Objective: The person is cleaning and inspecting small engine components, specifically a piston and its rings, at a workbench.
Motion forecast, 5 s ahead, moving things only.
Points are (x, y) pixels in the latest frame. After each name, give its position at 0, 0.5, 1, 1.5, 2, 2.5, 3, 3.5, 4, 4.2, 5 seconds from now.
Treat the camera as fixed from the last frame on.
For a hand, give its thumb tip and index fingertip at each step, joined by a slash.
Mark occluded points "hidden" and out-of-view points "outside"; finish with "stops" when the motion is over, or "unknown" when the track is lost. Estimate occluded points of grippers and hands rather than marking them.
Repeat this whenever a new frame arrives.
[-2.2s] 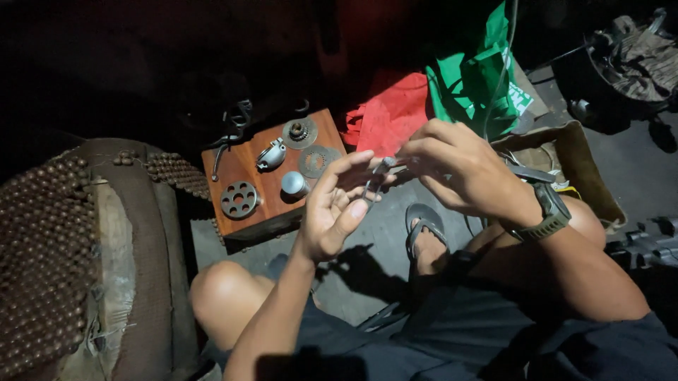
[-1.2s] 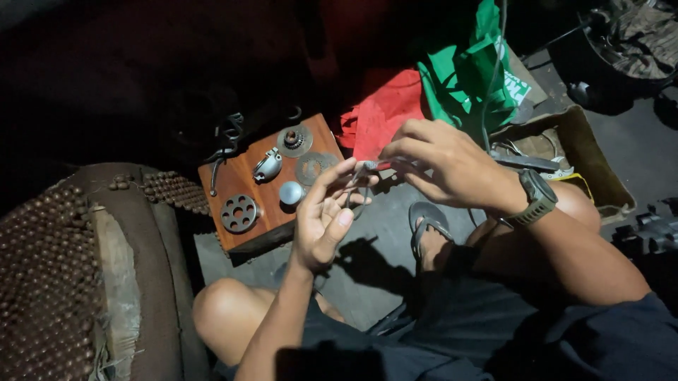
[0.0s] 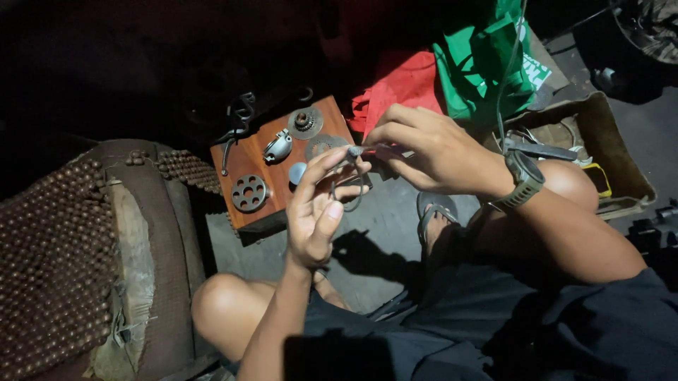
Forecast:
thin metal piston ring: (347, 185) (341, 162) (342, 159) (289, 162) (267, 145) (305, 148) (339, 155) (360, 159) (396, 163) (394, 157) (389, 149)
purple toothbrush: (386, 151) (385, 139) (384, 138) (339, 143) (311, 141) (354, 132) (395, 140) (412, 142) (447, 145) (443, 141) (437, 135)
left hand: (337, 204)/(340, 152) (328, 176)/(333, 131) (321, 172)/(331, 130) (260, 177)/(271, 128) (237, 148)/(262, 115) (276, 142)/(311, 121) (318, 152)/(344, 126) (345, 158)/(365, 128) (379, 163)/(400, 131) (379, 160)/(399, 127) (372, 154)/(392, 123)
right hand: (381, 154)/(369, 147) (382, 146)/(374, 138) (380, 144)/(377, 137) (340, 157)/(339, 137) (310, 137)/(315, 129) (351, 141)/(353, 126) (390, 143)/(385, 137) (411, 150)/(409, 138) (444, 152)/(440, 141) (442, 146)/(435, 136) (435, 137)/(428, 128)

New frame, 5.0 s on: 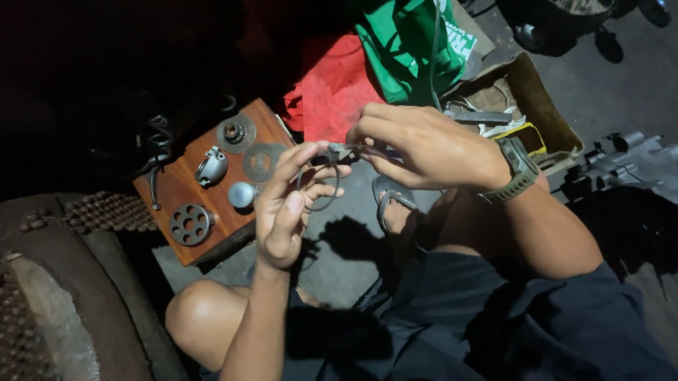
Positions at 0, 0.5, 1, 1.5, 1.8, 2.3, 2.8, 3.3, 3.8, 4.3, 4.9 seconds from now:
thin metal piston ring: (318, 183) (320, 186) (325, 190) (297, 192) (296, 198) (307, 206) (302, 206) (304, 204) (308, 203) (311, 195) (303, 202)
purple toothbrush: (369, 151) (373, 155) (375, 156) (346, 156) (341, 159) (352, 166) (355, 167) (361, 168) (365, 166) (365, 164) (360, 170)
left hand: (299, 194)/(315, 150) (301, 198)/(318, 151) (308, 203)/(324, 155) (276, 210)/(289, 156) (276, 215)/(287, 162) (287, 224)/(301, 169) (283, 223)/(297, 167) (282, 221)/(296, 166) (287, 220)/(299, 165) (288, 209)/(303, 157) (286, 214)/(297, 165)
right hand: (367, 155)/(358, 145) (373, 158)/(365, 151) (372, 158)/(361, 150) (341, 162)/(342, 156) (334, 165)/(332, 157) (346, 171)/(343, 165) (349, 171)/(341, 166) (352, 173)/(344, 167) (358, 174)/(349, 166) (357, 171)/(356, 163) (361, 181)/(357, 173)

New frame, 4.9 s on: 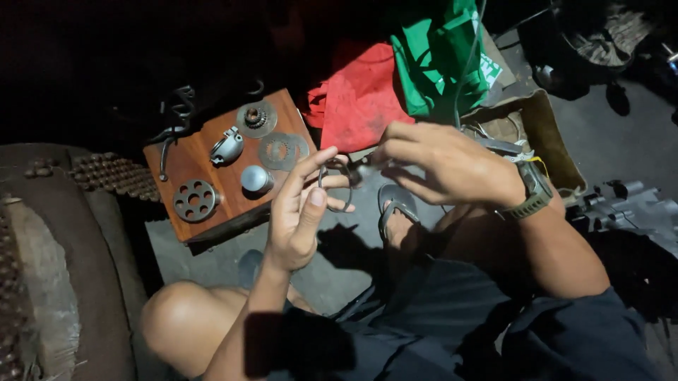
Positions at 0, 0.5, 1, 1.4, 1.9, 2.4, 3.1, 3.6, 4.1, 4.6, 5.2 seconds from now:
thin metal piston ring: (335, 185) (319, 208) (299, 220) (299, 219) (299, 210) (296, 207) (252, 187) (233, 186) (231, 182) (228, 180) (237, 175)
purple toothbrush: (390, 166) (371, 190) (351, 199) (348, 202) (345, 199) (354, 185) (370, 158) hidden hidden hidden hidden
red fabric bag: (358, 95) (358, 95) (358, 95) (358, 95) (358, 95) (358, 95) (358, 95) (358, 95) (375, 84) (411, 71) (351, 78)
left hand: (319, 193)/(333, 149) (313, 216)/(318, 179) (290, 224)/(301, 193) (298, 230)/(301, 191) (302, 221)/(300, 182) (298, 217)/(295, 176) (251, 196)/(240, 159) (235, 198)/(222, 158) (236, 197)/(223, 157) (233, 191)/(218, 154) (237, 182)/(227, 147)
right hand: (389, 177)/(386, 168) (381, 195)/(373, 188) (354, 205)/(354, 196) (351, 207)/(363, 198) (349, 204)/(355, 195) (362, 195)/(360, 188) (374, 179)/(366, 158) (357, 143)/(361, 120) (426, 84)/(424, 77) (455, 64)/(448, 65) (389, 79)/(388, 85)

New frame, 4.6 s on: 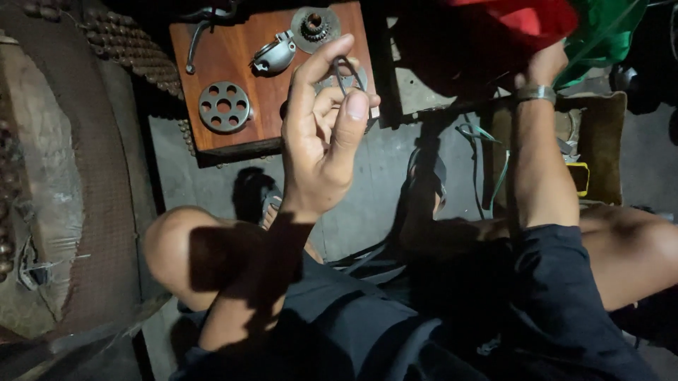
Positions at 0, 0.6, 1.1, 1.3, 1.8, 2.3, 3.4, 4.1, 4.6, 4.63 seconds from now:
thin metal piston ring: (352, 85) (360, 81) (363, 78) (365, 77) (381, 86) (400, 98) (417, 124) (408, 115) (418, 113) (417, 113)
purple toothbrush: hidden hidden (405, 76) (433, 71) hidden hidden hidden hidden hidden hidden
red fabric bag: (506, 23) (454, 4) outside (490, 2) (491, 30) (543, 21) (494, 10) stops
green bag with white print: (602, 37) (602, 37) (602, 37) (602, 37) (602, 37) (602, 37) (612, 50) (604, 47) (557, 52) (554, 51)
left hand: (361, 101)/(346, 44) (364, 91)/(353, 39) (364, 85)/(354, 36) (364, 86)/(354, 35) (382, 88)/(372, 41) (405, 98)/(397, 52) (420, 134)/(405, 79) (411, 125)/(398, 75) (421, 122)/(410, 73) (421, 122)/(410, 73)
right hand: (556, 31)/(546, 29) (475, 25)/(472, 33) (444, 24)/(448, 41) (474, 35)/(477, 42) (478, 61)/(495, 45) (462, 38)/(496, 24) (506, 15)/(568, 16) (513, 18)/(564, 13) (478, 49)/(485, 50) (475, 49)/(480, 48)

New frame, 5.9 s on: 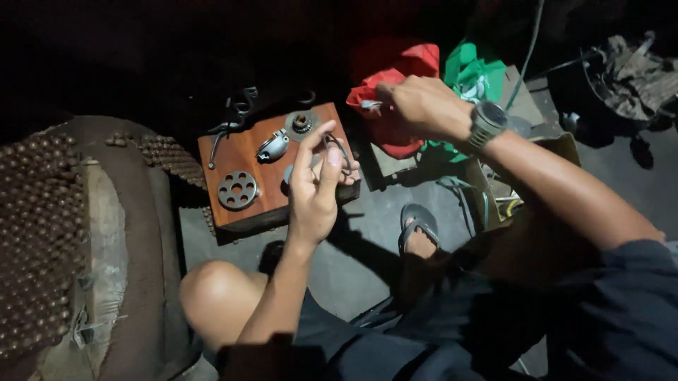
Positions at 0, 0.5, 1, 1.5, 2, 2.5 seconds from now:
thin metal piston ring: (338, 155) (334, 150) (354, 158) (350, 166) (341, 158) (344, 157)
purple toothbrush: (386, 106) (383, 143) (389, 156) (381, 163) (377, 154) (379, 154)
left hand: (336, 152)/(333, 124) (335, 151)/(328, 121) (361, 167)/(353, 128) (356, 172)/(350, 135) (348, 165)/(341, 128) (352, 164)/(345, 128)
right hand: (384, 115)/(388, 106) (374, 158)/(377, 137) (396, 167)/(371, 152) (389, 176)/(368, 161) (387, 164)/(364, 150) (386, 165)/(368, 154)

